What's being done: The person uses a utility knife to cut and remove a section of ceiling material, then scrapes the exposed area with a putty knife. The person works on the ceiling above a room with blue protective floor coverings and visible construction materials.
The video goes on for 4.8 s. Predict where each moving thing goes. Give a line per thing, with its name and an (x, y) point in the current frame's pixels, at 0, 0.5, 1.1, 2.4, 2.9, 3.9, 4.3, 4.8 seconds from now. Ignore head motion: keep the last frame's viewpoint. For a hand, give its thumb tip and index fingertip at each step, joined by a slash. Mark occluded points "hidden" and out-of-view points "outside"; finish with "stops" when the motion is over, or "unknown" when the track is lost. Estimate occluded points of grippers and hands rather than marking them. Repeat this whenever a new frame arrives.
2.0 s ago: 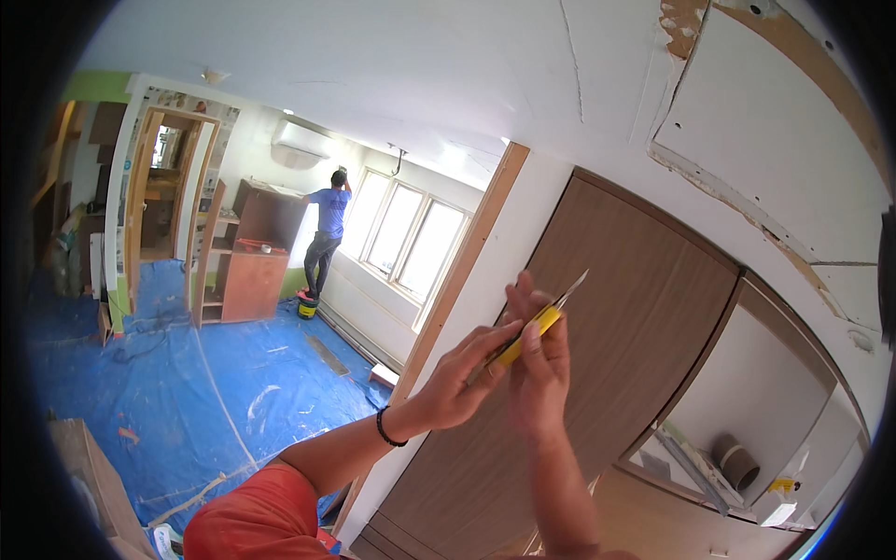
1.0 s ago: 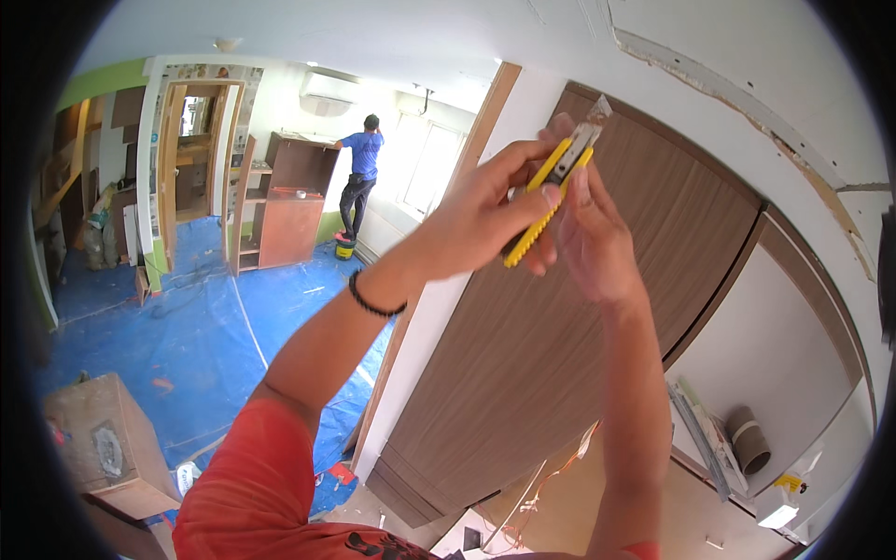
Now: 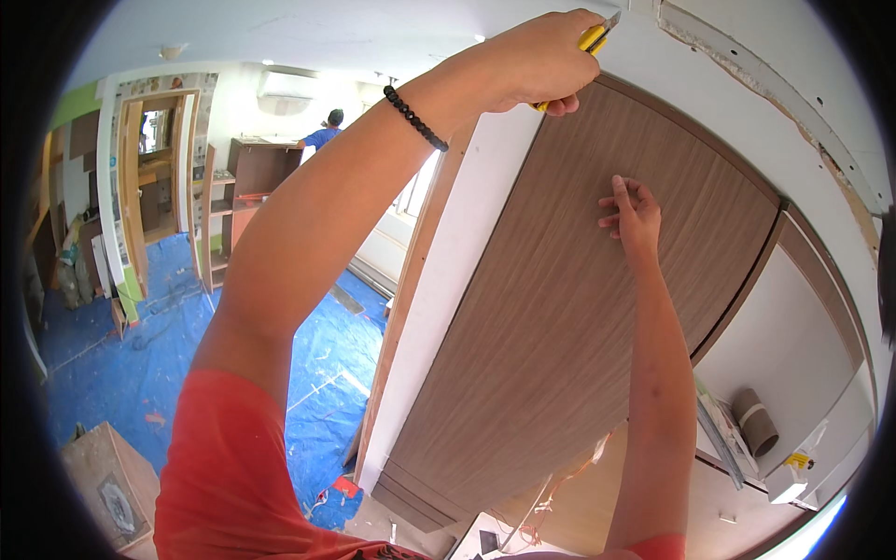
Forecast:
yellow utility knife: (587, 45) (593, 44) (593, 39) (569, 45) (569, 29) outside outside outside
left hand: (589, 66)/(596, 50) (601, 62)/(609, 58) (592, 64)/(603, 54) (594, 37)/(596, 49) (591, 30)/(589, 39) (590, 7)/(590, 5) outside outside
right hand: (616, 178)/(618, 185) (615, 179)/(620, 185) (613, 181)/(618, 184) (611, 181)/(613, 186) (610, 182)/(613, 185) (609, 185)/(612, 186) (596, 200)/(606, 190) (592, 205)/(604, 194)

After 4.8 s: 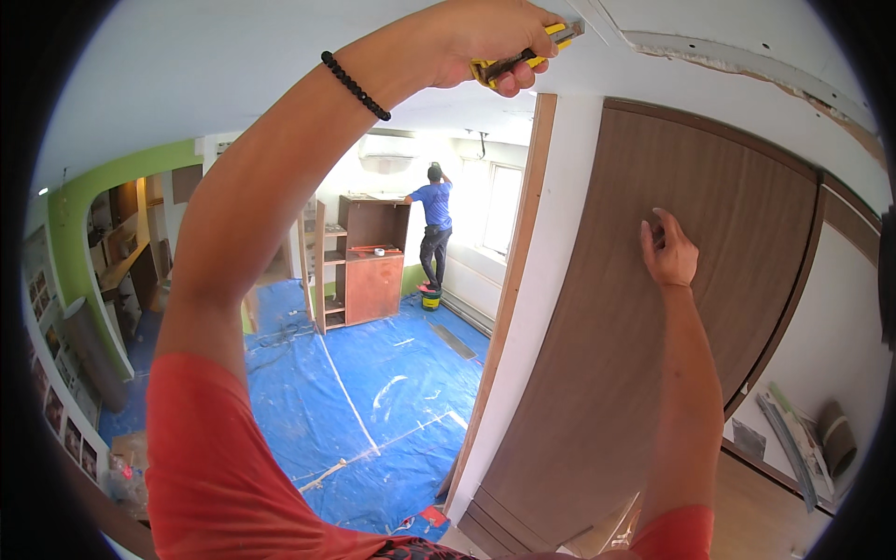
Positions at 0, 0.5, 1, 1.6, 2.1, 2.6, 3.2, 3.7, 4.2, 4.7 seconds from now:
yellow utility knife: (526, 55) (516, 46) (505, 37) (485, 28) (450, 8) outside outside outside (344, 10) (429, 76)
left hand: (548, 51)/(556, 58) (541, 42)/(545, 51) (530, 35)/(537, 17) (511, 27)/(529, 11) (486, 2)/outside outside outside outside outside (454, 76)/(434, 46)

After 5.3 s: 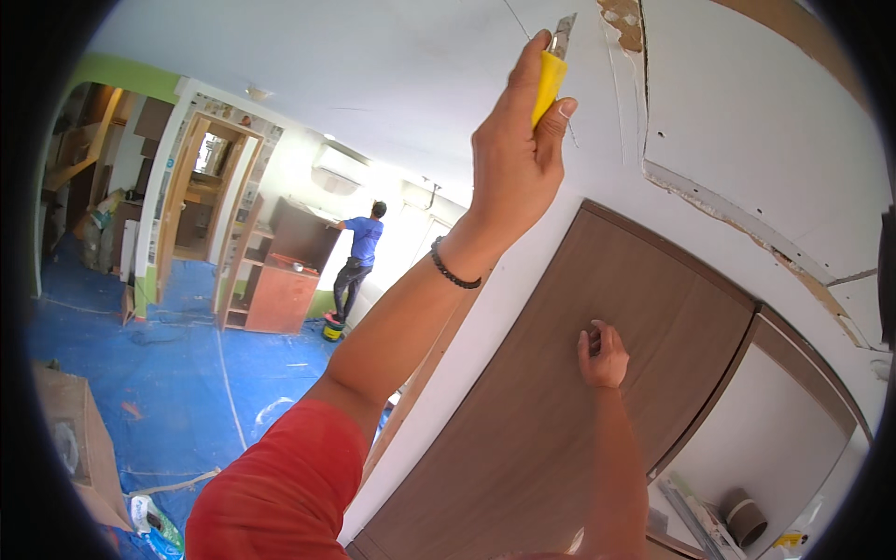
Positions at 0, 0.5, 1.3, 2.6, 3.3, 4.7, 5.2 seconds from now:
yellow utility knife: (547, 84) (587, 81) (589, 76) (593, 85) (593, 90) (600, 143) (608, 161)
left hand: (566, 106)/(539, 41) (592, 103)/(568, 37) (594, 98)/(571, 30) (598, 102)/(572, 37) (599, 106)/(572, 39) (604, 159)/(587, 109) (612, 169)/(598, 125)

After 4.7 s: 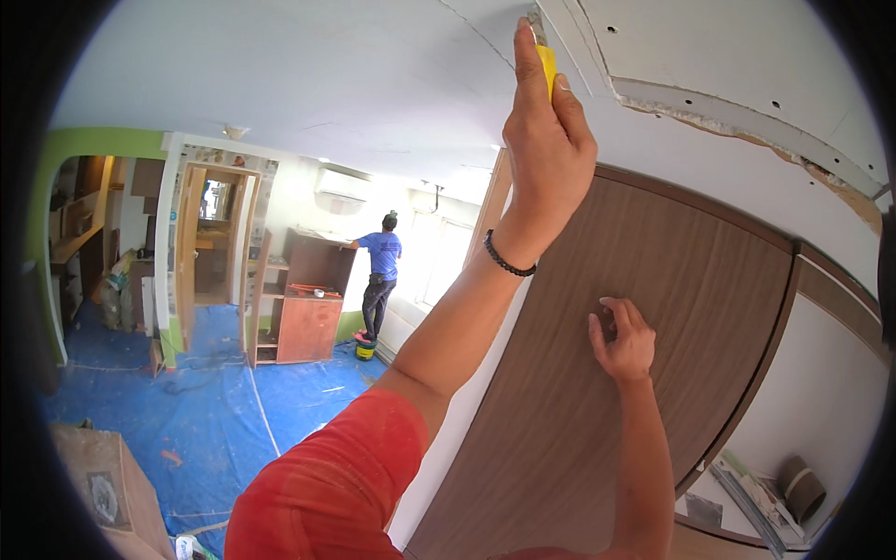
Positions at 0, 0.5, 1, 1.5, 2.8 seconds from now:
yellow utility knife: (546, 71) (564, 90) (589, 134) (590, 158) hidden
left hand: (559, 89)/(516, 34) (574, 101)/(534, 49) (594, 146)/(570, 97) (595, 175)/(573, 130) outside

